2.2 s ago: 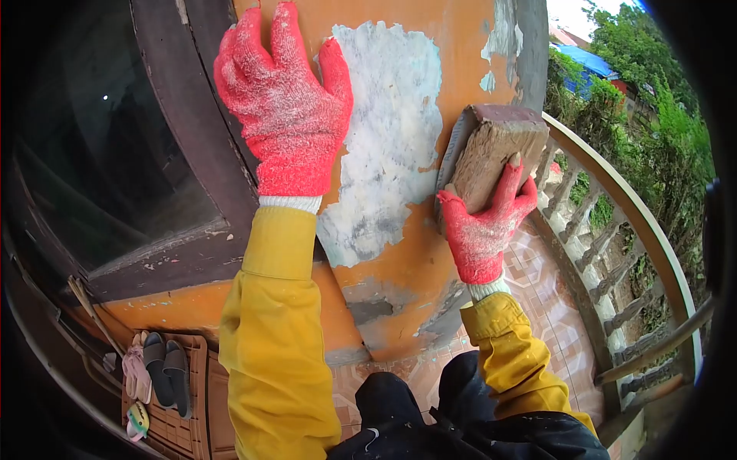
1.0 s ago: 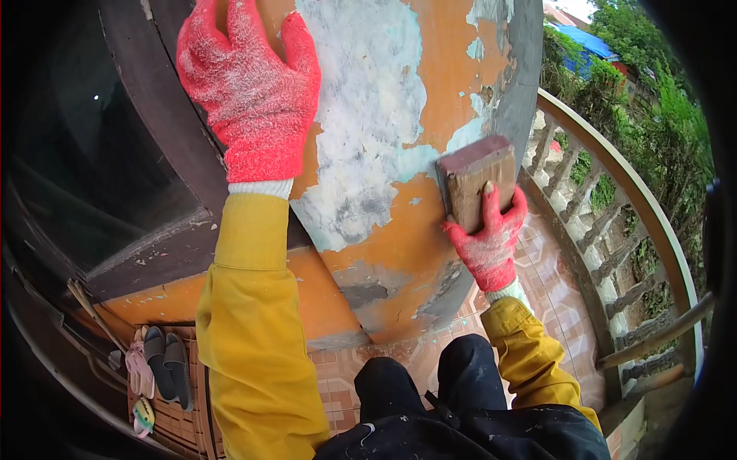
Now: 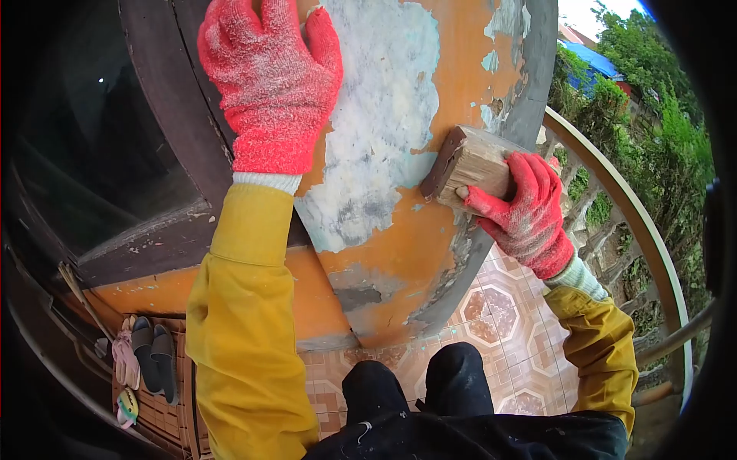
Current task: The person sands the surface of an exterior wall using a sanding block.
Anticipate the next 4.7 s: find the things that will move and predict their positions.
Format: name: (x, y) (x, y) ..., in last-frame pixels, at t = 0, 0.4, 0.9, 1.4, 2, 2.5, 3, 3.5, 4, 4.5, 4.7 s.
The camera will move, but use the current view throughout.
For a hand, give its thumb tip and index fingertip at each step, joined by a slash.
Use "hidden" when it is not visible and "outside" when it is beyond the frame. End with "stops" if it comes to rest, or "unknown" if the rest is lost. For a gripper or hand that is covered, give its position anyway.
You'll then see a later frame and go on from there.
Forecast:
wooden sanding block: (481, 172) (481, 170) (482, 181) (441, 220) (394, 242) (396, 203) (366, 179) (308, 245) (278, 216) (269, 232) (290, 250)
left hand: (310, 21)/outside (308, 21)/outside (316, 18)/outside (321, 17)/outside (320, 17)/outside (320, 18)/outside (394, 239)/(346, 211) (352, 249)/(277, 252) (326, 221)/(222, 237) (315, 225)/(210, 260) (321, 248)/(237, 268)
right hand: (487, 210)/(466, 187) (461, 203)/(481, 156) (465, 210)/(479, 171) (430, 249)/(444, 217) (375, 266)/(394, 235) (373, 251)/(395, 200) (380, 216)/(389, 148) (493, 86)/(529, 43) (486, 96)/(523, 58) stops

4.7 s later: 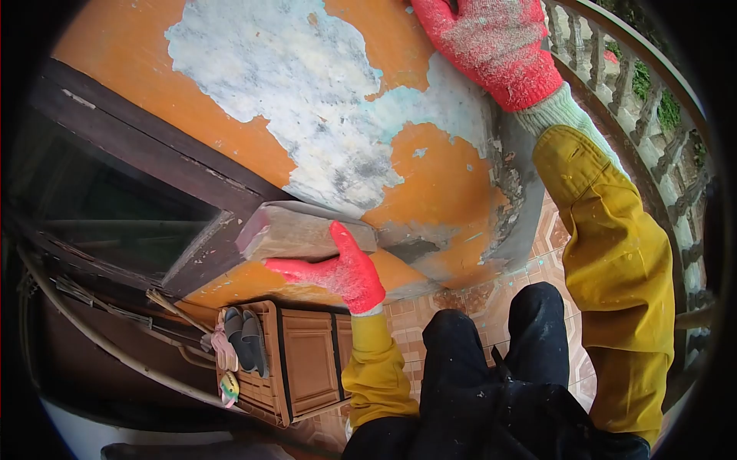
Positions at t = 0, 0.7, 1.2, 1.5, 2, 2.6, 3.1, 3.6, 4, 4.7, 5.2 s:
wooden sanding block: (304, 232) (309, 244) (288, 253) (300, 246) (282, 249) (327, 244) (321, 246) (306, 227) (310, 230) (316, 225) (288, 226)
left hand: (336, 220)/(260, 263) (343, 227)/(269, 279) (333, 224)/(252, 297) (337, 229)/(262, 291) (324, 218)/(247, 291) (364, 226)/(289, 280) (355, 230)/(286, 267) (335, 219)/(265, 250) (341, 225)/(270, 251) (357, 213)/(280, 262) (337, 207)/(255, 261)

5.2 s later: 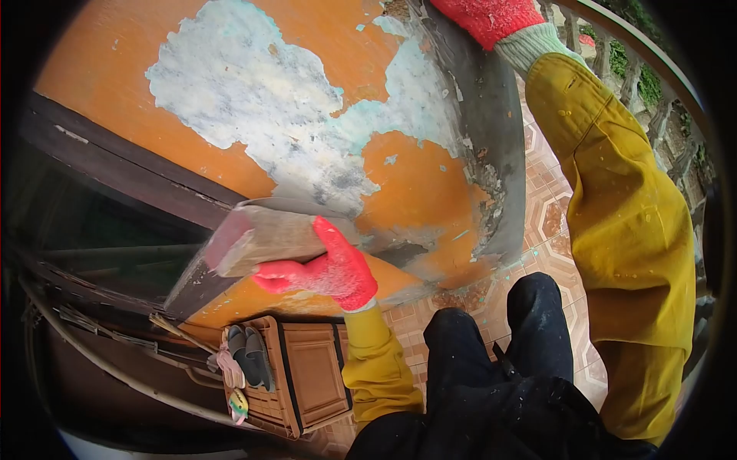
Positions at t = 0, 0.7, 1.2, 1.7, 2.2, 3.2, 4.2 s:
wooden sanding block: (274, 240) (331, 225) (303, 217) (248, 181) (277, 173) (293, 202) (167, 141)
left hand: (319, 219)/(245, 275) (376, 221)/(310, 251) (355, 212)/(290, 233) (319, 172)/(235, 187) (342, 168)/(277, 174) (332, 225)/(278, 222) (320, 358)/(295, 339)

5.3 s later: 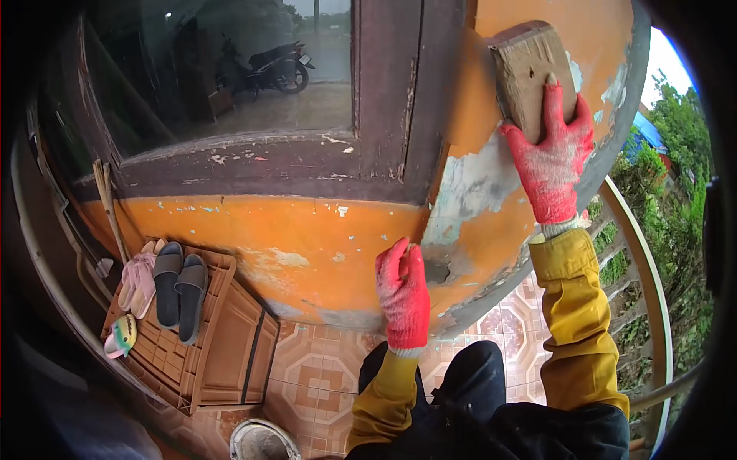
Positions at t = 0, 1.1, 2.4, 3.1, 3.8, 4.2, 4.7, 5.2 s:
wooden sanding block: (533, 80) (591, 117) (597, 135) (485, 231) (539, 109) (456, 260) (460, 241) (517, 128)
left hand: (414, 253)/(405, 239) (373, 270)/(362, 262) (411, 306)/(401, 293) (447, 302)/(441, 288) (459, 288)/(454, 276) (454, 327)/(451, 315) (437, 360)/(434, 345) (443, 315)/(444, 299)
right hand: (506, 133)/(537, 80) (552, 137)/(611, 122) (562, 150)/(615, 143) (472, 250)/(478, 227) (534, 169)/(556, 114) (453, 272)/(447, 264) (459, 258)/(440, 249) (505, 174)/(529, 129)

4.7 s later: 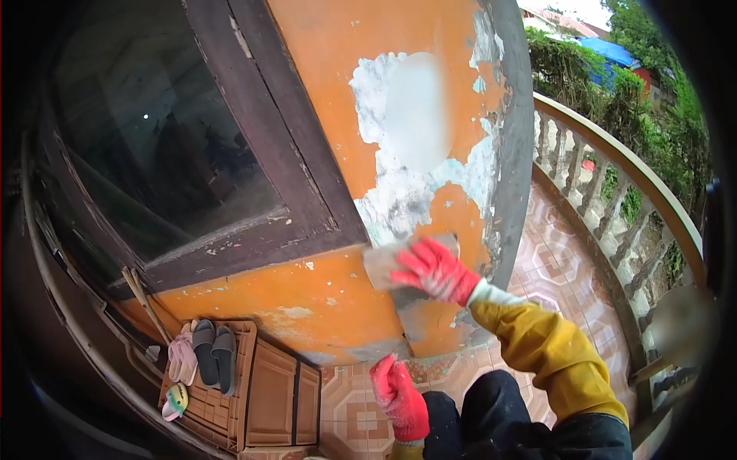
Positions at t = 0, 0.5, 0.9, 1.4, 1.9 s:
wooden sanding block: (408, 260) (384, 154) (411, 102) (486, 126) (485, 159)
left hand: (401, 369)/(393, 356) (385, 329)/(381, 316) (391, 329)/(383, 316) (413, 106)/(379, 65) (383, 66)/(337, 28)
right hand: (414, 275)/(389, 273) (396, 195)/(384, 153) (416, 158)/(421, 96) (483, 173)/(497, 122) (475, 200)/(499, 149)

